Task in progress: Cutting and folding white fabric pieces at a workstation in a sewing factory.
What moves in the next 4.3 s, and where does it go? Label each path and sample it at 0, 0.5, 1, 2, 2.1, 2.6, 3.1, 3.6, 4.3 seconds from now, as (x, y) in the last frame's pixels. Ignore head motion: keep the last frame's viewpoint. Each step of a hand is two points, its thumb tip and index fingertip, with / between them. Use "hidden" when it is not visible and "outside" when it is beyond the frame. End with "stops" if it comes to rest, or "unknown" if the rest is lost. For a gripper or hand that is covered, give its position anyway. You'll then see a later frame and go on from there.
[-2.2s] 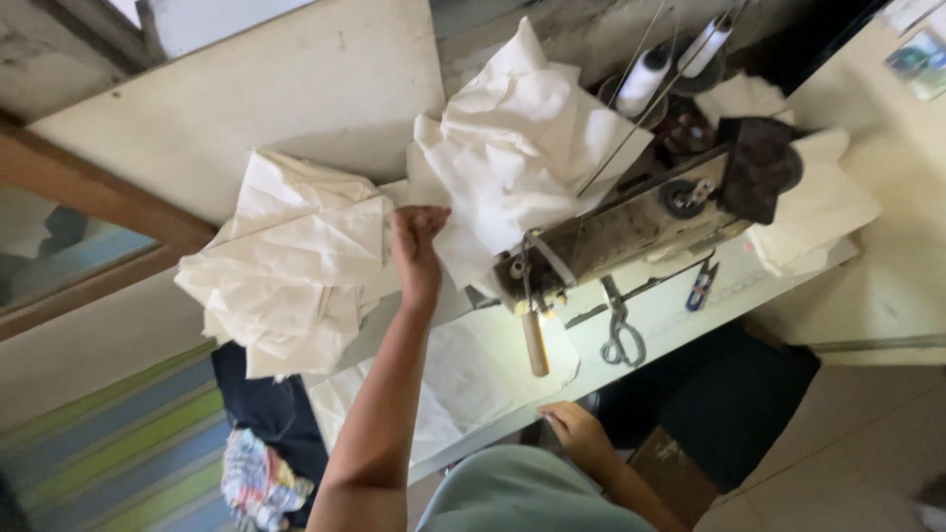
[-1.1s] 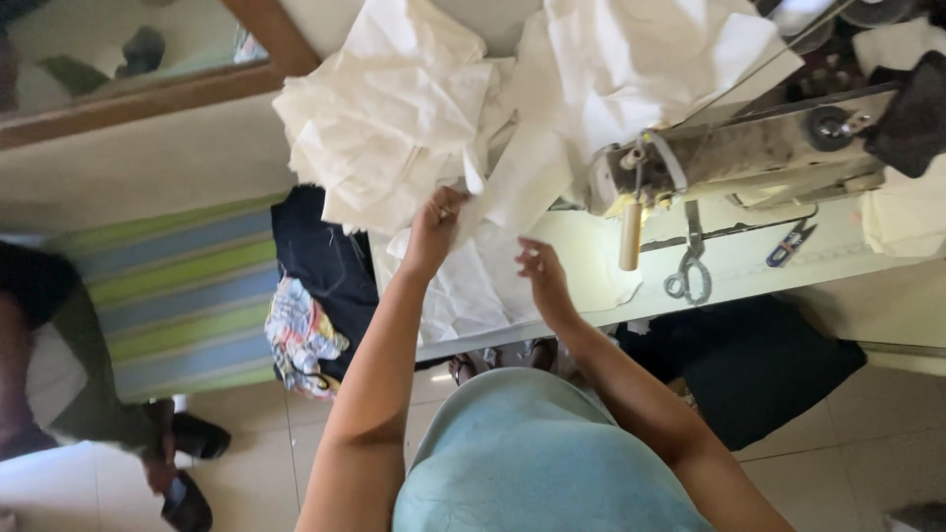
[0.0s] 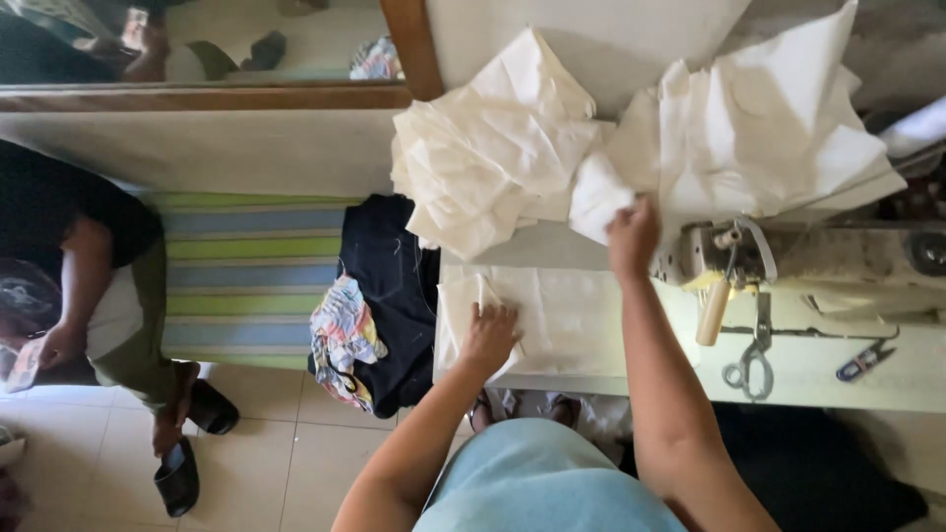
long white fabric panel: (480, 318) (509, 310) (503, 337) (529, 277) (542, 293) (545, 292) (549, 317) stops
loose white fabric piece: (609, 192) (632, 205) stops
left hand: (510, 332)/(515, 309) (487, 294)/(487, 289) (498, 321)/(496, 302) (416, 321)/(419, 314) (427, 328)/(430, 321) (439, 306)/(434, 297) (444, 357)/(447, 341) (473, 337)/(483, 319) (507, 328)/(516, 300)
right hand: (627, 211)/(633, 200) (539, 283)/(542, 283) (510, 317)/(512, 323) (647, 331)/(631, 325) (653, 338)/(637, 331) (669, 325)/(676, 311) (649, 358)/(662, 340) (645, 357)/(661, 336) (670, 337)/(669, 305)

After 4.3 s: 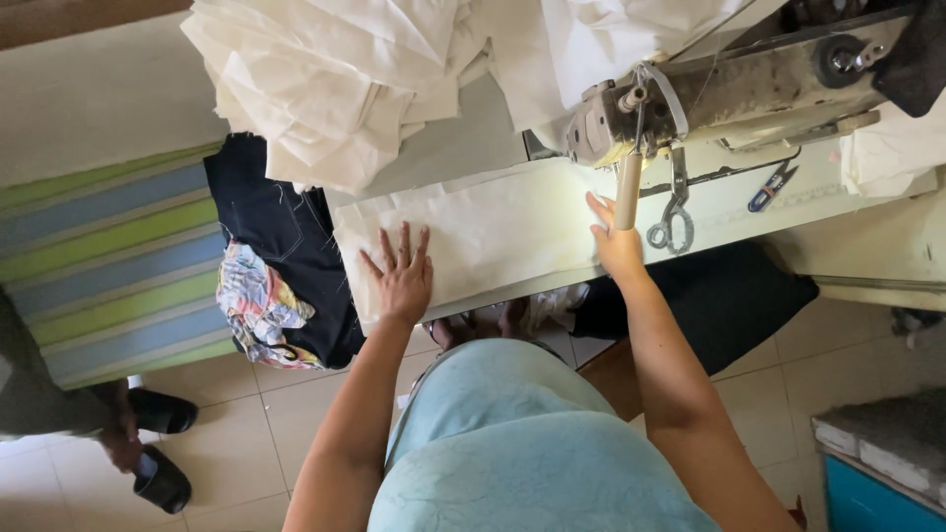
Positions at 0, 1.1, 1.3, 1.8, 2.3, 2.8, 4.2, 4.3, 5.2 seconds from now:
long white fabric panel: (473, 236) (518, 229) (554, 219) (555, 209) (558, 220) (463, 300) stops
white fabric panel with tapered corners: hidden hidden hidden outside outside (485, 163) (447, 223) (450, 220) (461, 233)
left hand: (429, 262)/(430, 230) (464, 184)/(462, 169) (557, 57)/(554, 71) outside outside (490, 186)/(489, 183) (440, 283)/(411, 248) (417, 289)/(403, 256) (303, 229)/(299, 237)
right hand: (597, 226)/(590, 192) (583, 217)/(594, 187) (584, 219)/(596, 189) (585, 223)/(600, 197) (589, 226)/(592, 201) (559, 236)/(537, 219) (558, 213)/(565, 207) (536, 240)/(566, 210) (600, 254)/(590, 217)

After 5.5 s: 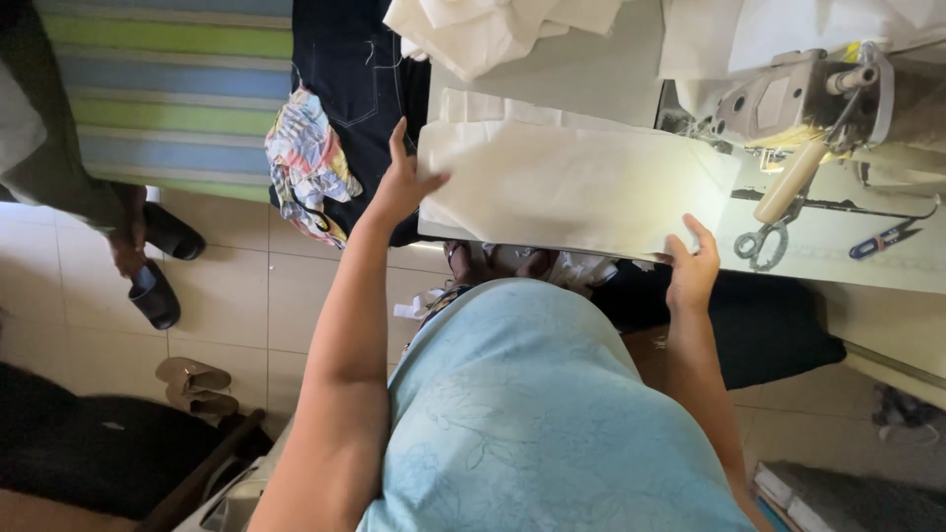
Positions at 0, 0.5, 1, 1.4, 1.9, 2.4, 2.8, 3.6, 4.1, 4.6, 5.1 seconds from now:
white fabric panel with tapered corners: (569, 188) (576, 182) (575, 179) (579, 177) (581, 176) (583, 181) (589, 177) (588, 185) (583, 177) (558, 180) (561, 179)
left hand: (440, 167)/(407, 123) (447, 189)/(446, 153) (438, 198)/(441, 171) (438, 183)/(442, 151) (438, 184)/(446, 148) (533, 183)/(550, 166) (480, 113)/(474, 84) (502, 183)/(510, 172) (475, 115)/(490, 101) (511, 162)/(507, 125) (526, 184)/(546, 155)
right hand: (670, 242)/(690, 213) (671, 242)/(700, 222) (670, 242)/(712, 215) (666, 249)/(707, 223) (665, 248)/(706, 223) (665, 250)/(706, 225) (664, 249)/(704, 224) (662, 250)/(699, 225) (660, 249)/(697, 222) stops

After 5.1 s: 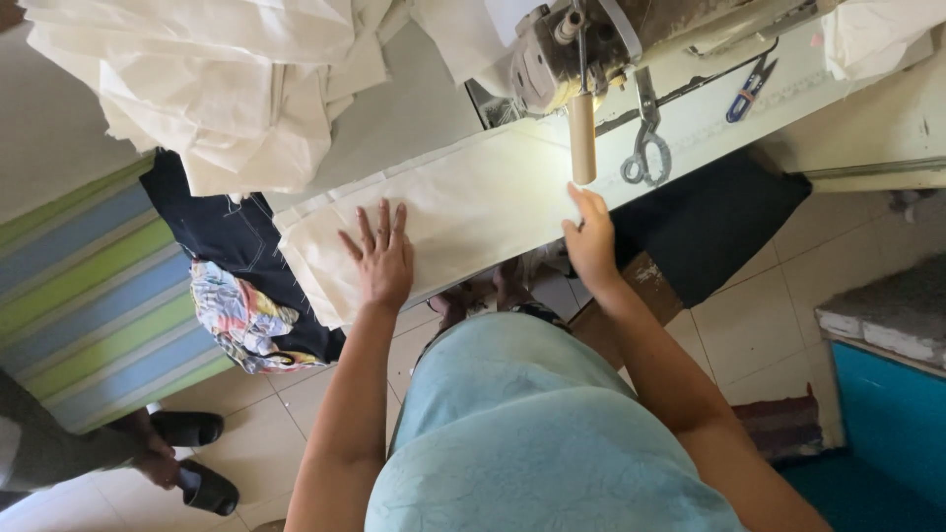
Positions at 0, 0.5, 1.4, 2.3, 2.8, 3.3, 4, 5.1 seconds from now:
large metal scissors: (647, 134) (647, 134) (647, 127) (559, 293) (548, 288) (547, 292) (538, 273) (532, 269)
white fabric panel with tapered corners: (436, 219) (437, 225) (420, 216) (416, 232) (410, 236) (408, 242) (407, 244) (403, 252)
left hand: (409, 242)/(409, 208) (471, 229)/(475, 195) (451, 225)/(447, 190) (458, 229)/(453, 194) (483, 236)/(480, 200) (504, 258)/(484, 207) (506, 264)/(484, 211) (470, 244)/(451, 205)
right hand: (561, 224)/(565, 188) (579, 222)/(587, 190) (627, 165)/(648, 143) (567, 346)/(572, 340) (547, 338)/(559, 338) (545, 334)/(557, 337) (533, 313)/(546, 321) (529, 310)/(545, 319)

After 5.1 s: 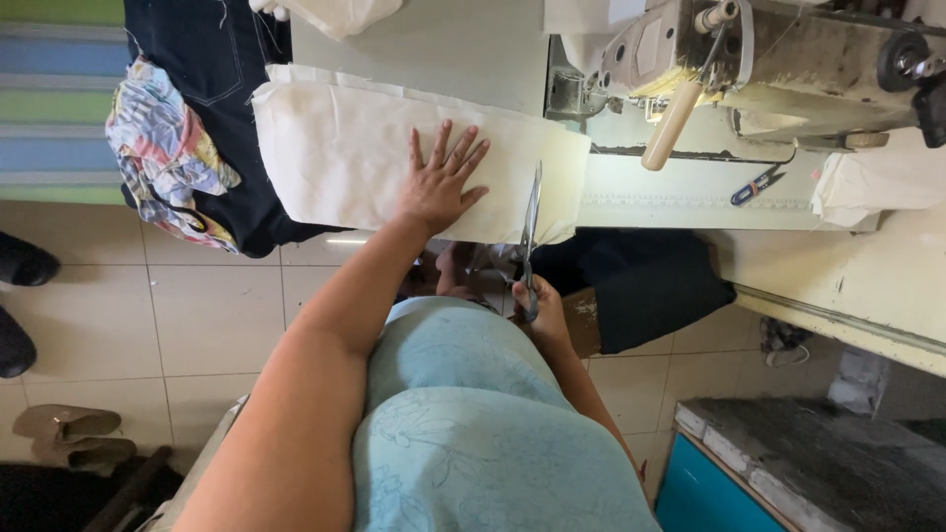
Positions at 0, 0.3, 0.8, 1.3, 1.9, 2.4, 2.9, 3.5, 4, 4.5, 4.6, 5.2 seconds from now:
large metal scissors: (529, 244) (528, 229) (524, 230) (535, 238) (514, 286) (564, 247) (614, 259) (544, 205) (542, 198) stops
white fabric panel with tapered corners: (418, 163) (417, 166) (414, 176) (406, 173) (420, 117) (491, 103) (454, 147) (441, 129) (443, 123) stops
left hand: (488, 189)/(489, 142) (485, 197)/(486, 150) (479, 208)/(481, 161) (472, 206)/(478, 163) (546, 114)/(555, 86) (363, 79)/(404, 68) (378, 157)/(374, 108) (422, 142)/(419, 101) (418, 143)/(423, 104) (448, 141)/(458, 104) stops
right hand: (512, 279)/(518, 296) (507, 265)/(515, 282) (504, 258)/(514, 275) (511, 268)/(519, 280) (521, 329)/(526, 319) (547, 252)/(547, 260) (583, 279)/(581, 290) (524, 241)/(541, 254) (524, 237)/(542, 252) (521, 232)/(541, 246) stops

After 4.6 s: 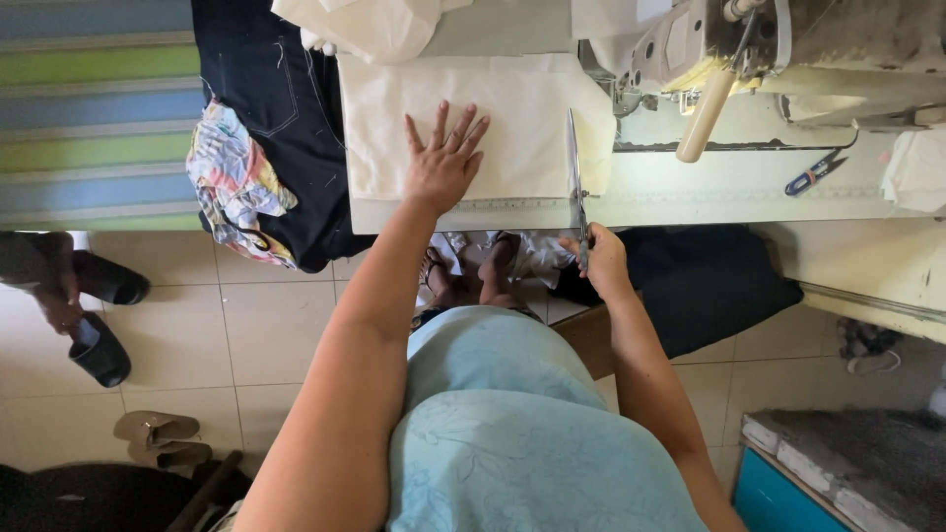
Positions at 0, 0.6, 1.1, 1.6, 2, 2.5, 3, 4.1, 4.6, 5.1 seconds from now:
large metal scissors: (576, 199) (578, 200) (580, 205) (572, 271) (574, 252) (576, 248) (570, 244) (562, 244) (559, 241) (557, 220)
white fabric panel with tapered corners: (476, 129) (478, 133) (474, 129) (474, 131) (475, 131) (475, 133) (473, 147) (466, 156) (459, 173) (457, 173)
left hand: (482, 154)/(490, 119) (483, 155)/(488, 118) (517, 170)/(530, 134) (529, 183)/(536, 148) (528, 204)/(567, 201) (525, 177)/(548, 159) (539, 206)/(544, 159) (554, 184)/(555, 132) (549, 184)/(553, 151) (555, 173)/(562, 134)
right hand: (557, 237)/(578, 251) (561, 236)/(583, 250) (561, 244)/(582, 256) (556, 318)/(567, 321) (558, 290)/(569, 304) (556, 287)/(570, 302) (550, 284)/(563, 299) (536, 285)/(554, 300) (536, 278)/(553, 297) (541, 260)/(548, 276)

